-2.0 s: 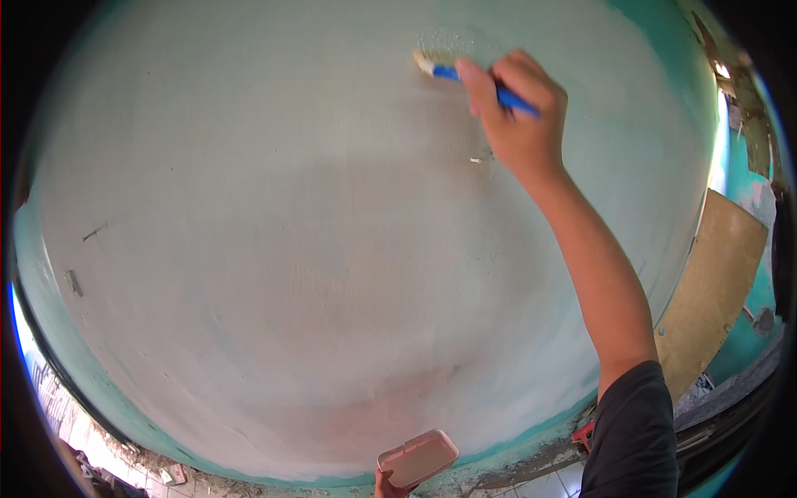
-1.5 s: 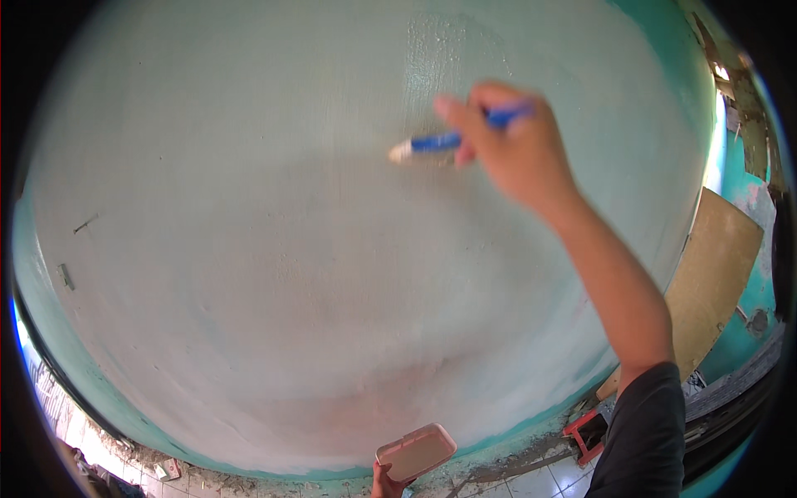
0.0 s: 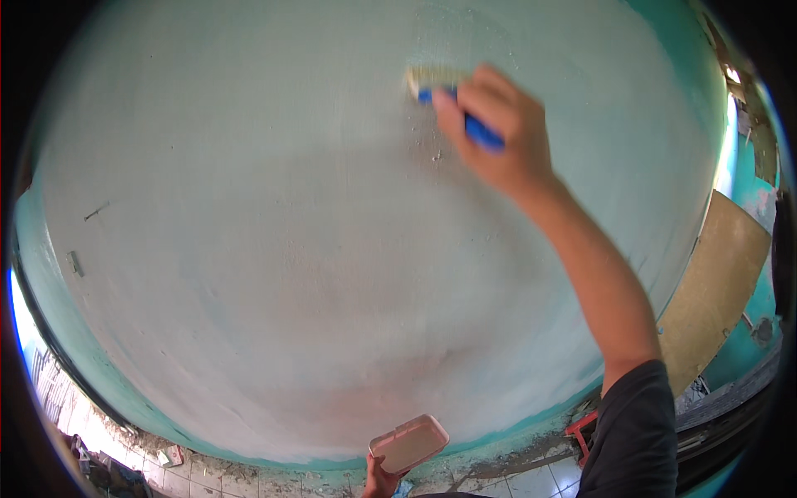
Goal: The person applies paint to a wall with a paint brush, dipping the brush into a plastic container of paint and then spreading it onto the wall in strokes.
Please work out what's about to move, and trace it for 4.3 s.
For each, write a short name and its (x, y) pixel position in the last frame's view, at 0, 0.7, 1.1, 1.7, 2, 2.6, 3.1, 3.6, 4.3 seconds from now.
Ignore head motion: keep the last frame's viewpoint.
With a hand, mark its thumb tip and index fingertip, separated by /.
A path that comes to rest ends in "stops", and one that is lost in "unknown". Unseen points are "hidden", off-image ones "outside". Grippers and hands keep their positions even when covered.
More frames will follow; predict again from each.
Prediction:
blue-handled paint brush: (448, 97) (460, 116) (449, 354) (460, 274) (429, 385) (436, 344) (451, 267) (414, 414) (422, 427)
plastic paint container: (408, 443) (407, 445) (396, 454) (385, 463) (375, 466) (362, 459) (348, 456) (338, 454) (340, 452)
left hand: (384, 457)/(390, 439) (382, 459)/(386, 444) (371, 469)/(377, 453) (357, 479)/(364, 462) (348, 482)/(356, 465) (333, 470)/(341, 455) (319, 461)/(332, 447) (307, 456)/(321, 445) (309, 454)/(325, 443)
right hand: (442, 105)/(467, 117) (466, 106)/(492, 135) (451, 360)/(465, 372) (464, 296)/(476, 313) (428, 384)/(442, 390) (439, 359)/(443, 369) (464, 272)/(471, 297) (421, 413)/(423, 422) (432, 422)/(433, 427)

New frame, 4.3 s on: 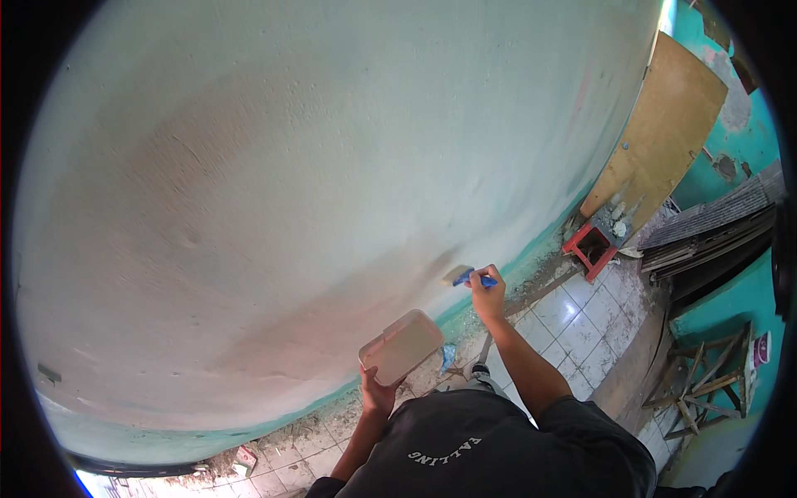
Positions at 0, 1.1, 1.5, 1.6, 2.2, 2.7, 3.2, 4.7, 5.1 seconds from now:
blue-handled paint brush: (467, 278) (471, 224) (485, 205) (476, 249) (504, 129) (501, 167) (490, 241) (509, 287) (490, 318)
plastic paint container: (401, 347) (400, 352) (399, 352) (398, 352) (399, 350) (400, 349) (402, 349) (412, 341) (453, 322)
left hand: (375, 368)/(379, 347) (375, 372)/(380, 352) (373, 373)/(378, 353) (373, 373)/(378, 352) (373, 372)/(375, 350) (375, 370)/(378, 349) (376, 368)/(380, 348) (382, 361)/(385, 340) (426, 338)/(422, 312)
right hand: (475, 268)/(477, 274) (486, 211)/(492, 220) (512, 213)/(514, 215) (497, 244)/(500, 243) (538, 142)/(534, 140) (523, 156)/(518, 158) (509, 233)/(509, 234) (529, 286)/(529, 285) (510, 320)/(511, 312)

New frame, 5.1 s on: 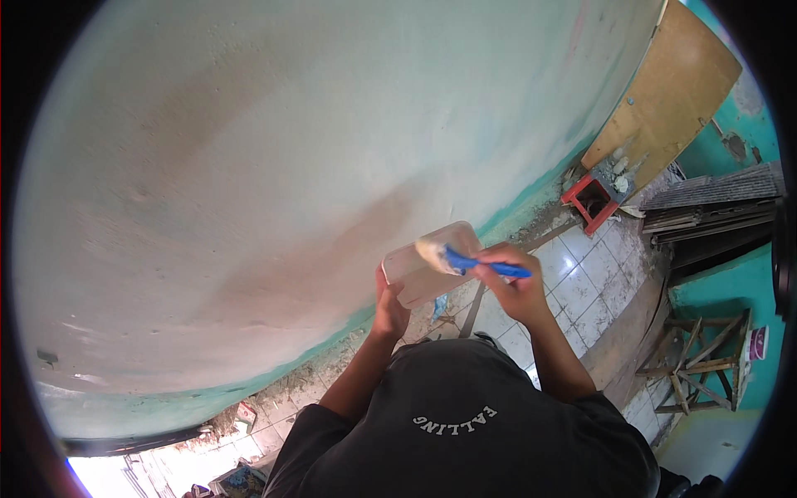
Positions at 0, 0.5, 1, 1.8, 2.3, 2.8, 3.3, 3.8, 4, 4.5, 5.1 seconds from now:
blue-handled paint brush: (463, 261) (527, 245) (560, 272) (572, 283) (543, 273) (480, 266) (435, 262) (400, 280) (375, 273) (378, 275) (368, 261)
plastic paint container: (430, 266) (491, 257) (527, 269) (541, 278) (516, 275) (467, 269) (427, 267) (407, 276) (409, 274) (403, 274) (396, 269)
left hand: (399, 283)/(397, 255) (464, 274)/(458, 245) (503, 286)/(492, 258) (518, 291)/(509, 264) (489, 285)/(485, 262) (435, 276)/(434, 253) (395, 272)/(400, 250) (375, 280)/(382, 258) (374, 277)/(383, 256) (367, 278)/(375, 256) (361, 278)/(370, 255)
right hand: (487, 265)/(487, 256) (535, 264)/(532, 257) (571, 279)/(572, 272) (578, 283)/(578, 278) (545, 272)/(547, 267) (478, 264)/(486, 259) (434, 260)/(441, 256) (399, 276)/(404, 272) (376, 275)/(383, 271) (379, 275)/(386, 271) (369, 265)/(375, 259)

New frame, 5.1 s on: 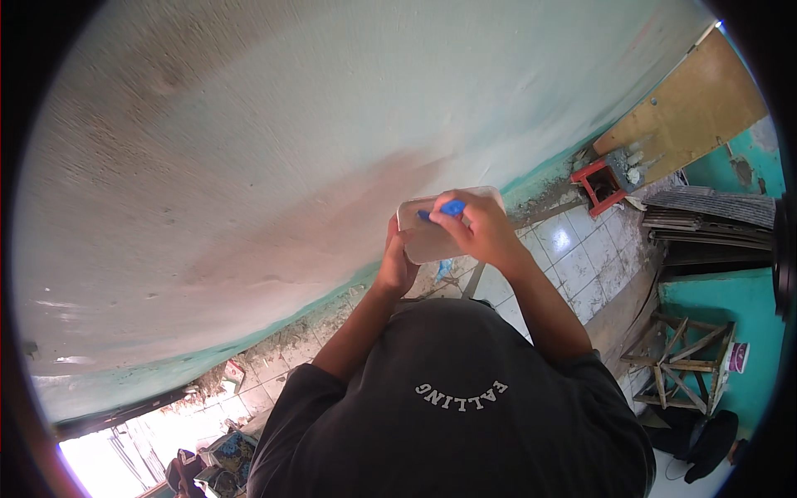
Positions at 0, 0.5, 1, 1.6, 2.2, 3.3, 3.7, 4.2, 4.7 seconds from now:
blue-handled paint brush: (436, 213) (435, 223) (443, 222) (462, 231) (463, 250) (520, 218) (564, 214) (583, 199) (596, 126)
plastic paint container: (447, 225) (449, 229) (449, 233) (453, 242) (447, 235) (462, 239) (493, 222) (513, 215) (505, 210)
left hand: (410, 231)/(416, 207) (412, 233)/(419, 208) (411, 237)/(419, 213) (417, 249)/(423, 222) (407, 249)/(413, 221) (422, 250)/(427, 225) (456, 236)/(462, 212) (486, 231)/(483, 209) (479, 227)/(479, 207)
right hand: (437, 217)/(443, 212) (438, 226)/(445, 222) (446, 230)/(452, 223) (465, 231)/(472, 228) (467, 272)/(466, 265) (538, 218)/(534, 212) (579, 219)/(577, 212) (595, 200)/(595, 197) (622, 124)/(621, 126)

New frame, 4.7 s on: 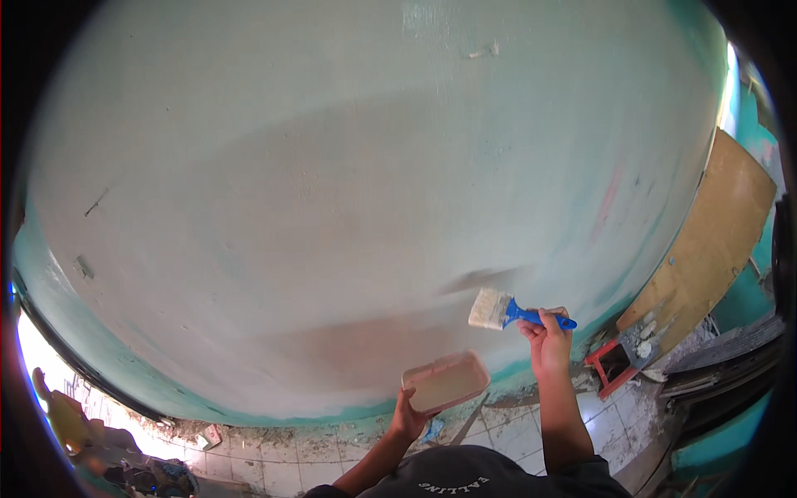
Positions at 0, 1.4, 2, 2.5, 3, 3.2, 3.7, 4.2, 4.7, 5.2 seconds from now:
blue-handled paint brush: (516, 314) (429, 291) outside (439, 297) (421, 48) outside (419, 310) (394, 104) (434, 151) (437, 305)
plastic paint container: (445, 382) (422, 390) (418, 400) (419, 398) (415, 395) (415, 391) (419, 393) (402, 396) (369, 390) (367, 396)
left hand: (413, 390)/(426, 377) (392, 402)/(403, 388) (388, 406)/(400, 397) (391, 409)/(400, 393) (389, 408)/(398, 392) (388, 405)/(397, 389) (391, 407)/(400, 391) (375, 408)/(382, 395) (337, 397)/(354, 383) (336, 401)/(347, 389)
right hand: (543, 308)/(545, 311) (443, 317)/(438, 316) outside (449, 324)/(447, 324) (444, 53)/(443, 50) outside (429, 332)/(425, 332) (421, 116)/(422, 106) (449, 190)/(452, 186) (445, 314)/(448, 312)

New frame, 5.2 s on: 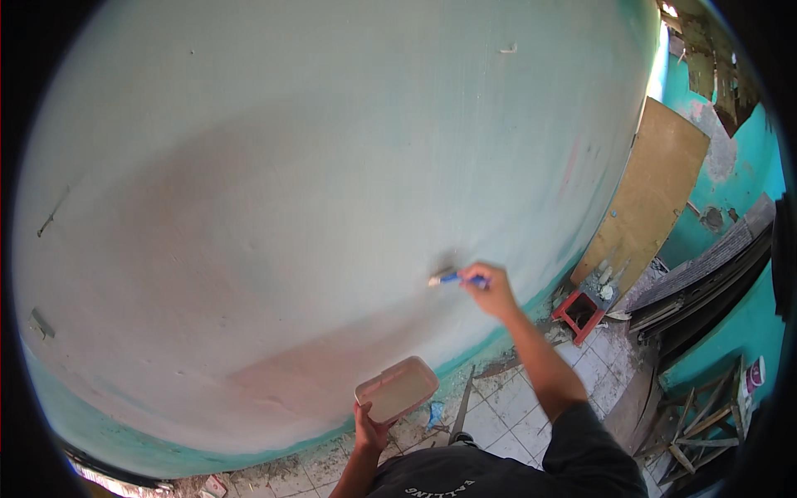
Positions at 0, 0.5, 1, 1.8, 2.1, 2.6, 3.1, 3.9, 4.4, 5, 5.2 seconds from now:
blue-handled paint brush: (453, 278) (462, 285) (470, 292) outside outside (457, 305) outside (440, 273) outside (443, 289) (433, 313)
plastic paint container: (396, 390) (381, 388) (381, 391) (378, 390) (383, 389) (390, 388) (374, 390) (384, 389) (372, 393) (377, 396) (381, 396)
left hand: (368, 405)/(372, 390) (354, 403)/(361, 386) (354, 404)/(360, 388) (351, 404)/(361, 386) (355, 402)/(363, 386) (361, 400)/(365, 385) (348, 404)/(358, 388) (352, 399)/(361, 388) (351, 405)/(356, 389) (351, 410)/(356, 397) (353, 410)/(358, 396)
right hand: (463, 284)/(467, 280) outside (480, 301)/(485, 298) outside outside (471, 300)/(479, 299) outside (451, 266)/(456, 265) outside (450, 306)/(457, 303) (440, 313)/(444, 311)

